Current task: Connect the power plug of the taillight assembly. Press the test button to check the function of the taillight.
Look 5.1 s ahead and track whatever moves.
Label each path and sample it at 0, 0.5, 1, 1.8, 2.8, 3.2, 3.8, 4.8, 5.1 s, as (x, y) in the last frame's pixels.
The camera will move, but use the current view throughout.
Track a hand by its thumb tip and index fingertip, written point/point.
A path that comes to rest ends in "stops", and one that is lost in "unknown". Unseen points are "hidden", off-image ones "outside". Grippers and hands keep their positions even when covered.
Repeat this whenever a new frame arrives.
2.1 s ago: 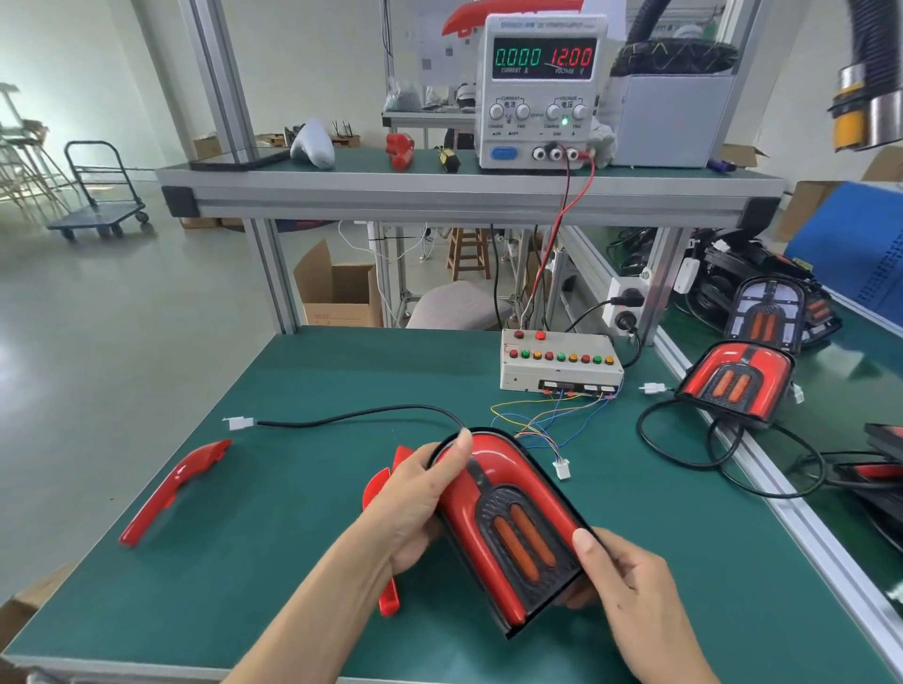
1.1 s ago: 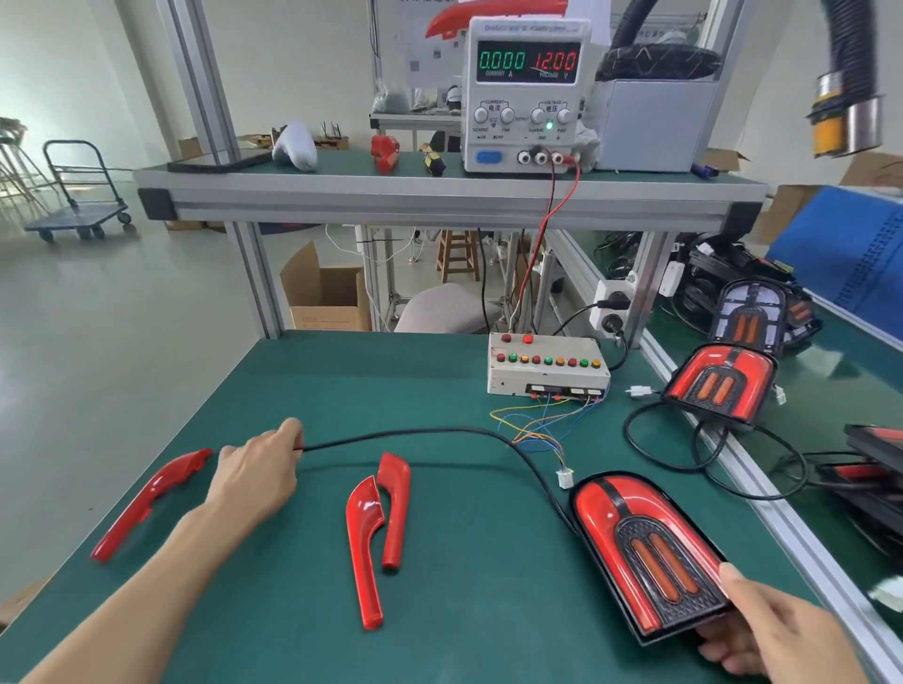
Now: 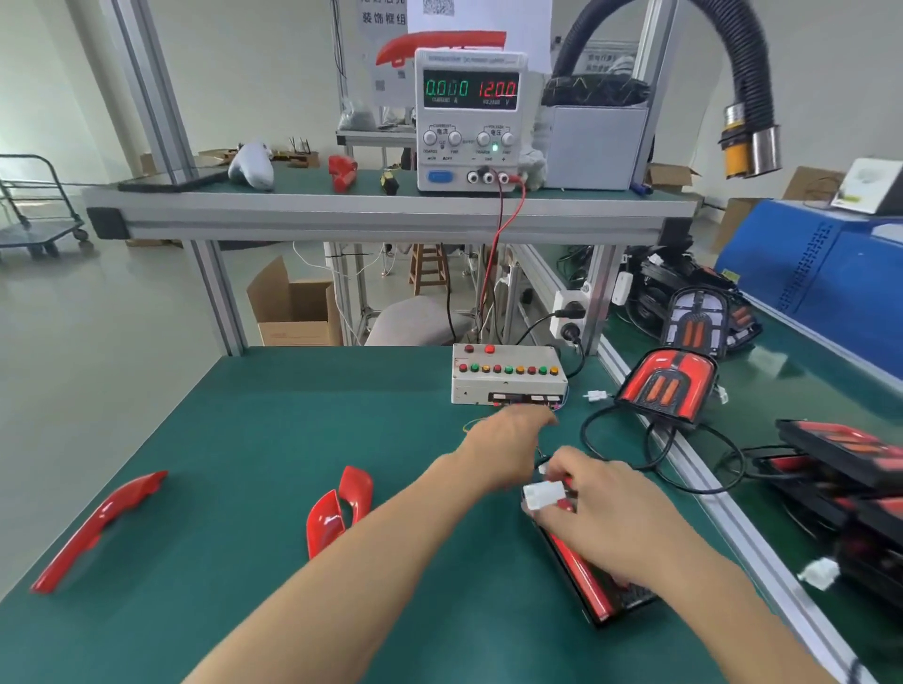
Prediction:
red and black taillight assembly with cable: (593, 567) (593, 567) (593, 567) (593, 567) (593, 567) (592, 529) (599, 491) (567, 469) (575, 466)
white test connector with coloured wires: (543, 467) (522, 423) (510, 399) (517, 404) (512, 415) (502, 422) (510, 466) (493, 491) (493, 491)
left hand: (532, 445)/(548, 422) (507, 419)/(507, 429) (501, 396)/(503, 411) (506, 407)/(512, 410) (503, 416)/(512, 410) (487, 418)/(501, 419) (496, 458)/(508, 463) (477, 405)/(475, 367) (474, 402)/(473, 367)
right hand: (529, 500)/(549, 486) (519, 556)/(506, 524) (543, 379)/(547, 421) (546, 389)/(541, 423) (523, 417)/(518, 431) (632, 523)/(649, 573) (641, 528)/(620, 522) (594, 517)/(593, 520) (606, 505)/(596, 516)

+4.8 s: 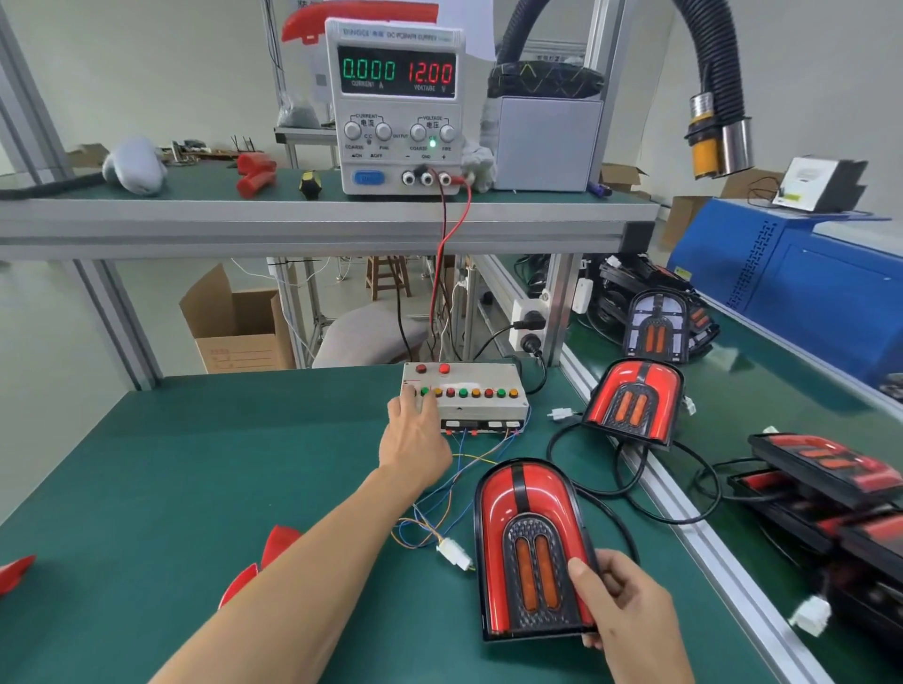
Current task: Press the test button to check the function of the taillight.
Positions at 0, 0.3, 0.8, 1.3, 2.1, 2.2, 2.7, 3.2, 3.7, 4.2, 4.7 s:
left hand: (430, 436)/(427, 391) (427, 432)/(425, 392) (424, 435)/(421, 391) (423, 436)/(425, 388) (428, 438)/(439, 387) (430, 440)/(437, 386) (426, 437)/(440, 388) (459, 425)/(468, 387) (488, 427)/(498, 387) stops
right hand: (567, 569)/(566, 573) (580, 556)/(568, 568) (600, 553)/(568, 567) (599, 554)/(571, 566) (594, 548)/(568, 564) (597, 550)/(566, 566) (595, 550)/(569, 568) (602, 550)/(570, 570) stops

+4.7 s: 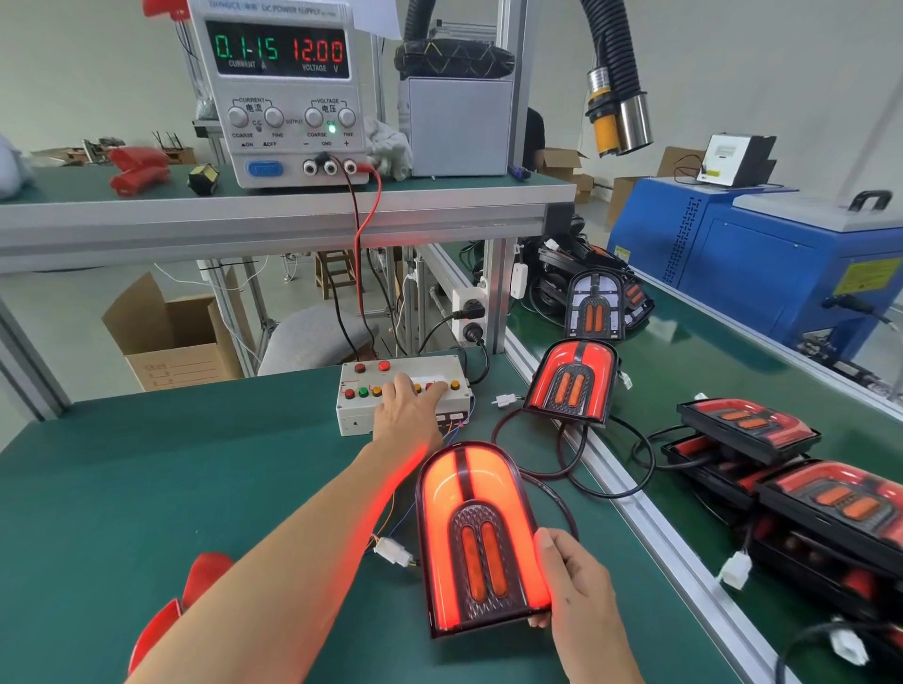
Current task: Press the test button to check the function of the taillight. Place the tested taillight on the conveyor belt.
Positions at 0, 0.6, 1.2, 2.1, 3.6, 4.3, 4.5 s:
red and black taillight assembly with cable: (478, 539) (480, 550) (444, 633) outside stops
white test connector with coloured wires: (389, 550) (389, 550) (400, 560) (393, 558) (404, 568) (376, 552) (436, 566)
left hand: (434, 424)/(441, 381) (428, 429)/(439, 375) (385, 535)/(401, 510) (391, 557)/(387, 543) (392, 555)/(386, 555) (345, 568)/(376, 541) (353, 574)/(382, 521)
right hand: (539, 539)/(514, 556) (537, 538)/(507, 555) (539, 534)/(506, 554) (386, 585)/(402, 559) (397, 568)/(398, 561) (389, 617)/(408, 549) (511, 529)/(530, 496)

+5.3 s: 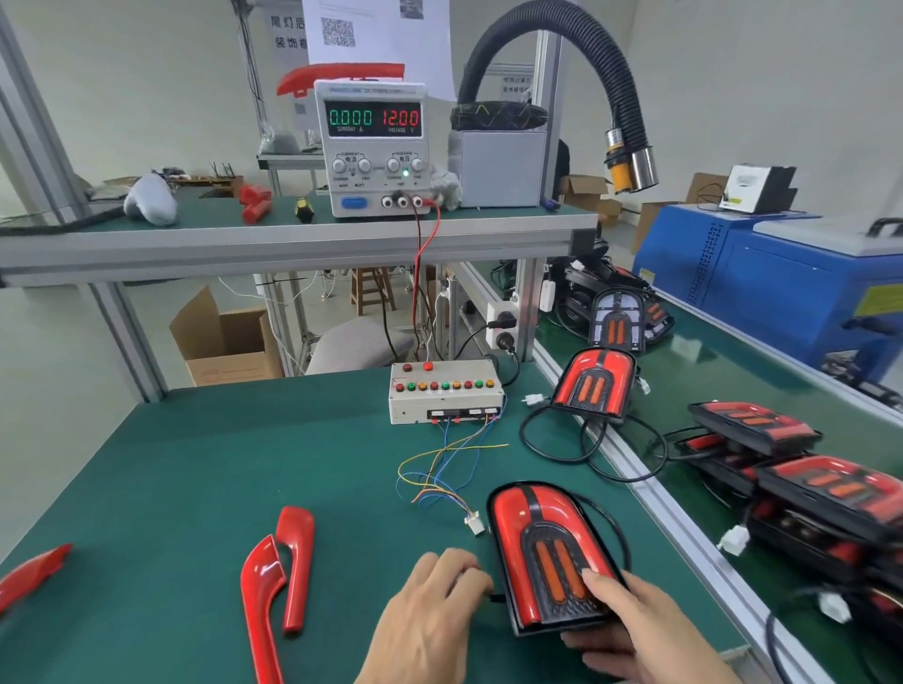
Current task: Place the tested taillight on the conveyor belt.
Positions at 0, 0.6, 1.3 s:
red and black taillight assembly with cable: (552, 557) outside outside
left hand: (464, 607)/(488, 603) outside/(750, 667) outside
right hand: (572, 577)/(567, 586) outside outside

